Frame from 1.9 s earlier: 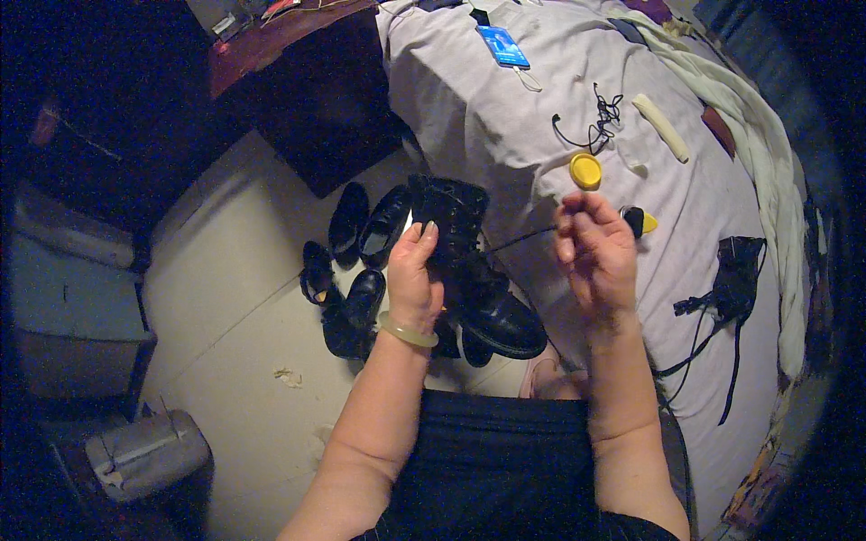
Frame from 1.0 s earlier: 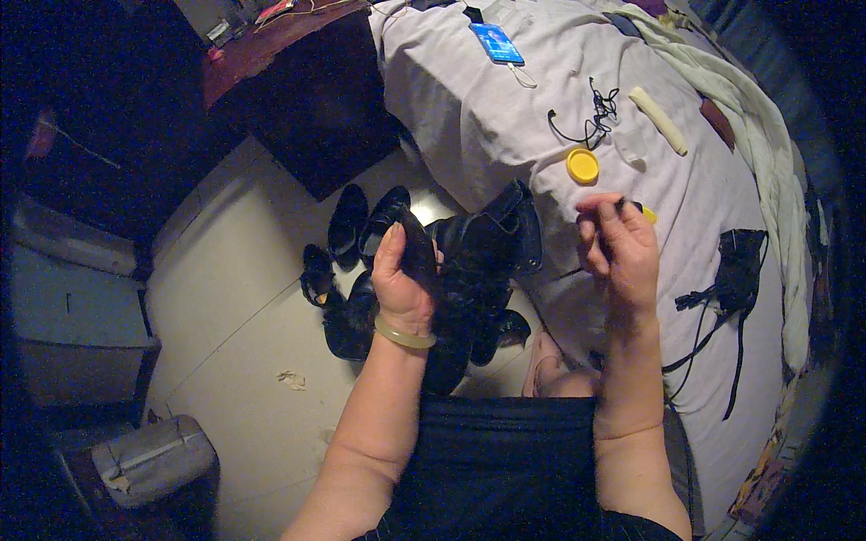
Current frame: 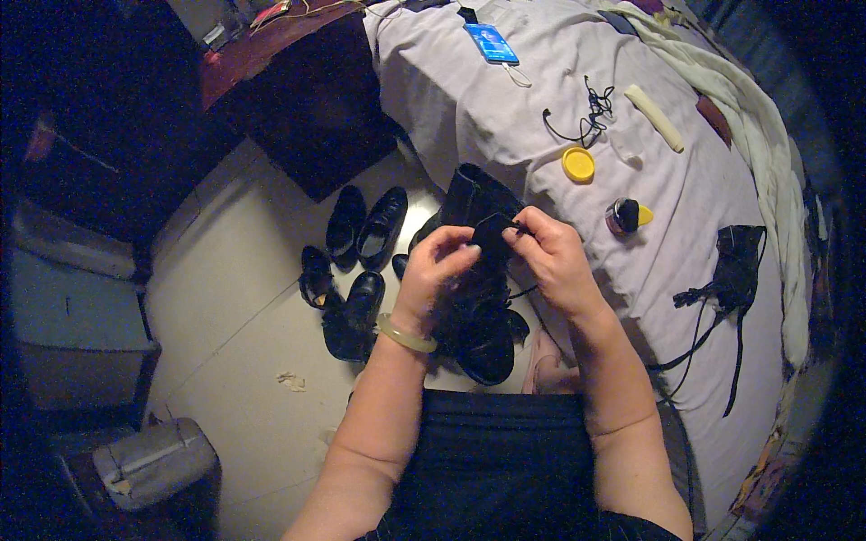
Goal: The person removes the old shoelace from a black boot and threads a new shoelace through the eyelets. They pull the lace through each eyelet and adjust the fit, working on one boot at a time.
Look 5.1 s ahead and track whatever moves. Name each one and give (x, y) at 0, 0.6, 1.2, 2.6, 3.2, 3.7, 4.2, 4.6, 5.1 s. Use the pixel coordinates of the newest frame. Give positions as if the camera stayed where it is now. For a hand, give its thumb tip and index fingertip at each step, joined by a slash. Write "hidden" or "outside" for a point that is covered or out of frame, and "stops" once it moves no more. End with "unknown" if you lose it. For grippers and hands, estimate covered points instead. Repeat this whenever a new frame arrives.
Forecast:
black lace-up boot: (480, 277) (490, 274) (458, 248) (439, 228) (444, 229) (449, 228) (456, 234) (453, 231) (450, 228)
black shoelace: (506, 223) (499, 218) (477, 249) (470, 254) (477, 253) (483, 253) stops
left hand: (475, 248)/(474, 238) (484, 256)/(488, 235) (444, 260)/(450, 246) (458, 256)/(456, 235) (464, 260)/(463, 239) (476, 268)/(477, 246) stops
right hand: (506, 232)/(513, 235) (506, 220)/(506, 214) (498, 246)/(493, 233) (477, 258)/(486, 255) (483, 257)/(490, 247) (493, 255)/(493, 243) (492, 258)/(493, 244) (490, 259)/(500, 244) (493, 250)/(494, 235)

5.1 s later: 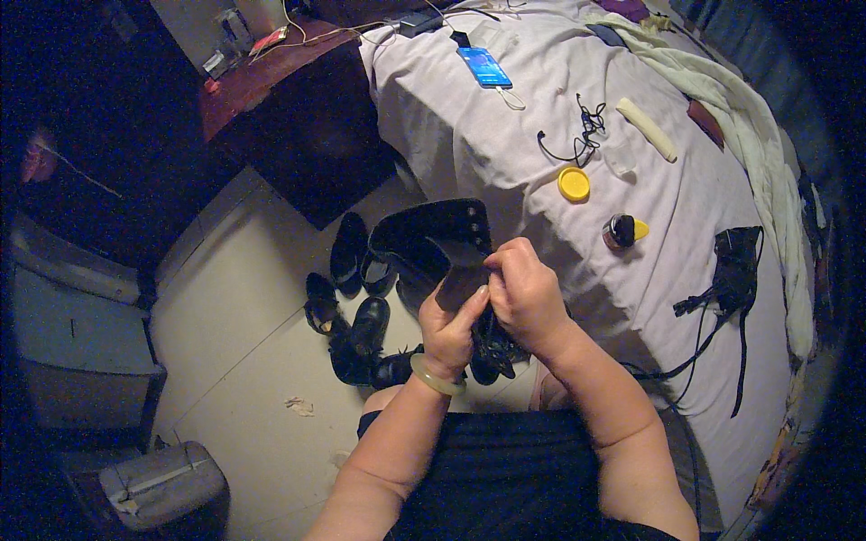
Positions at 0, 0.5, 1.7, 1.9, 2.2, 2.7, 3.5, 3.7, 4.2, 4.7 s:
black lace-up boot: (452, 254) (464, 258) (478, 284) (479, 284) (483, 288) (488, 289) (491, 286) (491, 287) (492, 290) (486, 287)
black shoelace: (487, 273) (495, 275) (494, 296) (495, 296) (495, 297) (497, 299) (510, 266) (505, 263) (505, 264) (505, 271)
left hand: (483, 292)/(484, 273) (487, 290)/(489, 270) (486, 289)/(478, 273) (491, 288)/(477, 272) (490, 287)/(475, 272) (490, 289)/(477, 278) (490, 292)/(476, 283) (486, 289)/(473, 274) (484, 290)/(475, 267) (479, 292)/(467, 273)
right hand: (494, 274)/(494, 260) (492, 283)/(504, 268) (496, 287)/(504, 275) (496, 289)/(503, 282) (500, 286)/(499, 282) (504, 286)/(505, 287) (539, 233)/(533, 230) (536, 234)/(529, 231) (525, 238)/(517, 222) (520, 239)/(525, 243)

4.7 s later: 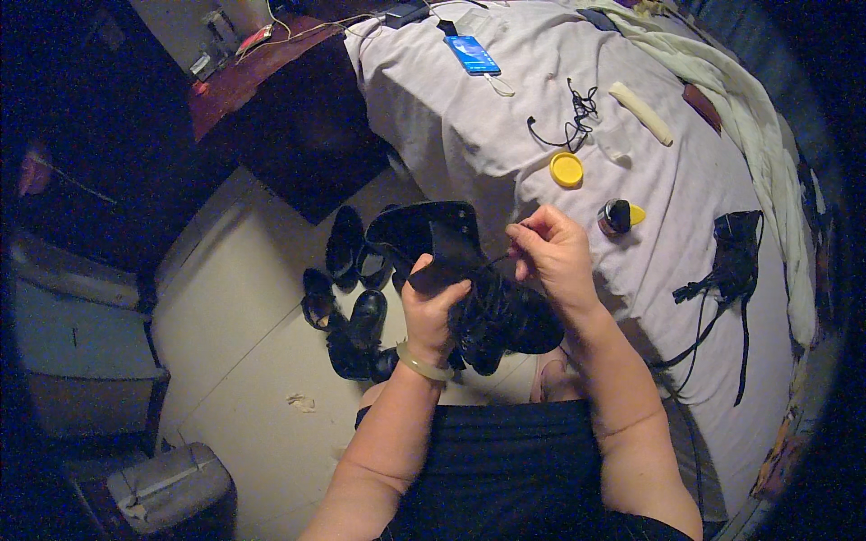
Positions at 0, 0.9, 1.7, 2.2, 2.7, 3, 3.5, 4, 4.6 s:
black lace-up boot: (476, 277) (479, 275) (481, 266) (483, 277) (476, 310) (476, 312) (464, 308) (468, 297) (467, 299)
black shoelace: (495, 261) (497, 259) (497, 263) (493, 261) (479, 277) (479, 275) (477, 260) (473, 272) (470, 270)
left hand: (469, 283)/(457, 264) (476, 288)/(459, 272) (475, 287)/(463, 275) (464, 269)/(436, 235) (464, 292)/(449, 273) (467, 290)/(463, 273) (454, 280)/(451, 265) stops
right hand: (510, 227)/(515, 232) (498, 231)/(501, 233) (497, 233)/(503, 244) (490, 252)/(499, 250) (480, 278)/(488, 269) (482, 274)/(482, 266) (487, 272)/(485, 258) (482, 278)/(484, 270) (480, 274)/(485, 264)

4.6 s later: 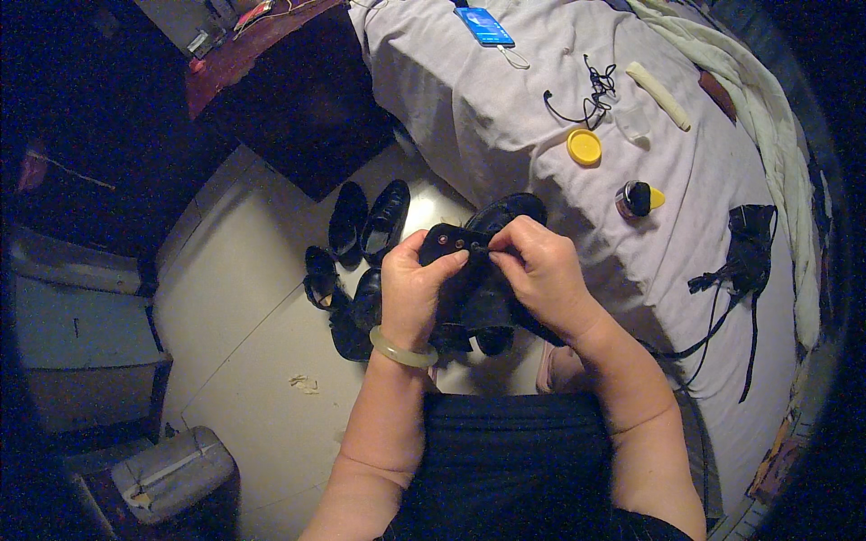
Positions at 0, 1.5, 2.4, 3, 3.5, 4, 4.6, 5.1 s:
black lace-up boot: (480, 281) (502, 283) (512, 293) (487, 280) stops
black shoelace: (484, 250) (499, 249) (511, 244) (489, 244) (483, 248) (480, 250) (486, 251) (489, 248)
left hand: (465, 254)/(459, 244) (480, 273)/(484, 271) (488, 282)/(493, 281) (464, 254)/(449, 252) stops
right hand: (495, 255)/(501, 245) (514, 249)/(513, 241) (515, 241)/(519, 236) (500, 261)/(502, 236) (488, 258)/(493, 243) (489, 257)/(489, 250) (494, 255)/(495, 253) (494, 249)/(500, 253)

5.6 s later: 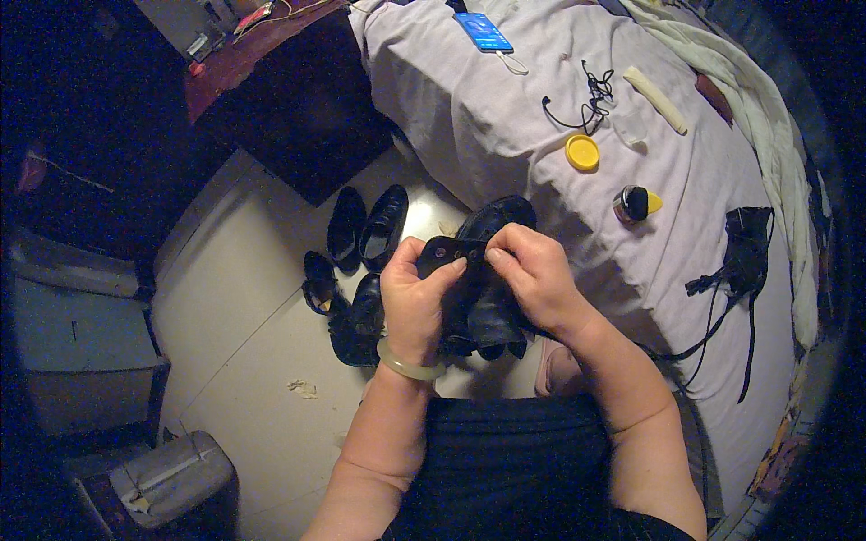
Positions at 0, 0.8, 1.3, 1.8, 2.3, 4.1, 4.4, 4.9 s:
black lace-up boot: (484, 284) (476, 281) (478, 282) (477, 280) (478, 277) (514, 305) (518, 289) (508, 279)
black shoelace: (486, 253) (487, 240) (477, 249) (478, 253) (479, 254) (505, 267) (542, 238) (557, 223)
left hand: (463, 259)/(447, 255) (455, 254)/(439, 251) (456, 256)/(440, 254) (459, 260)/(443, 253) (460, 260)/(445, 256) (496, 290)/(498, 289) (485, 286)/(483, 278) (475, 271)/(466, 266)
right hand: (490, 253)/(495, 254) (495, 255)/(485, 230) (493, 254)/(490, 243) (491, 257)/(494, 250) (490, 261)/(494, 252) (509, 262)/(512, 262) (598, 180)/(587, 186) (656, 176)/(638, 175)

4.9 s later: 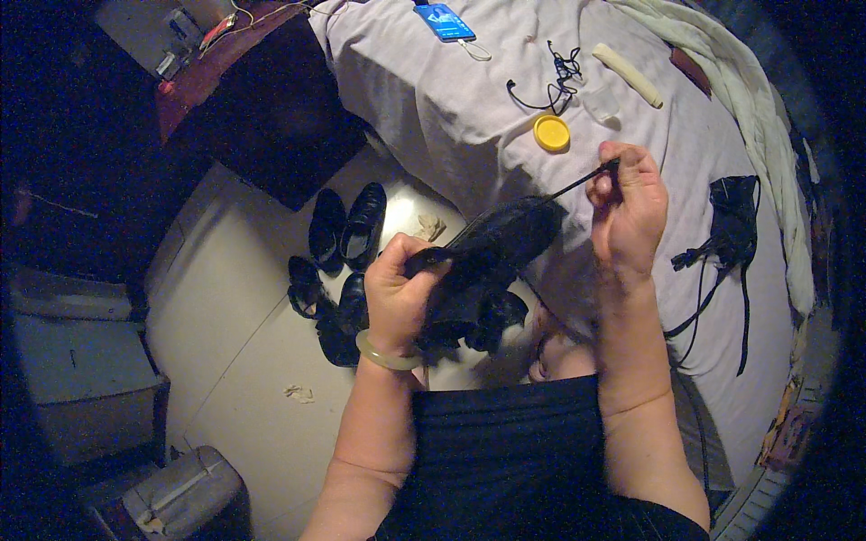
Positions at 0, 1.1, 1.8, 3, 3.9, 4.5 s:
black lace-up boot: (480, 268) (468, 270) (462, 269) (449, 271) (447, 278) (442, 254)
black shoelace: (525, 207) (518, 194) (489, 204) (456, 234) (452, 249) (435, 242)
left hand: (446, 263)/(436, 259) (434, 261)/(420, 258) (427, 259)/(409, 256) (422, 254)/(404, 250) (426, 249)/(408, 242) (411, 246)/(394, 241)
right hand: (627, 150)/(607, 150) (591, 148)/(581, 155) (551, 160)/(542, 167) (472, 331)/(486, 288) (475, 275)/(484, 265) (439, 323)/(442, 313)

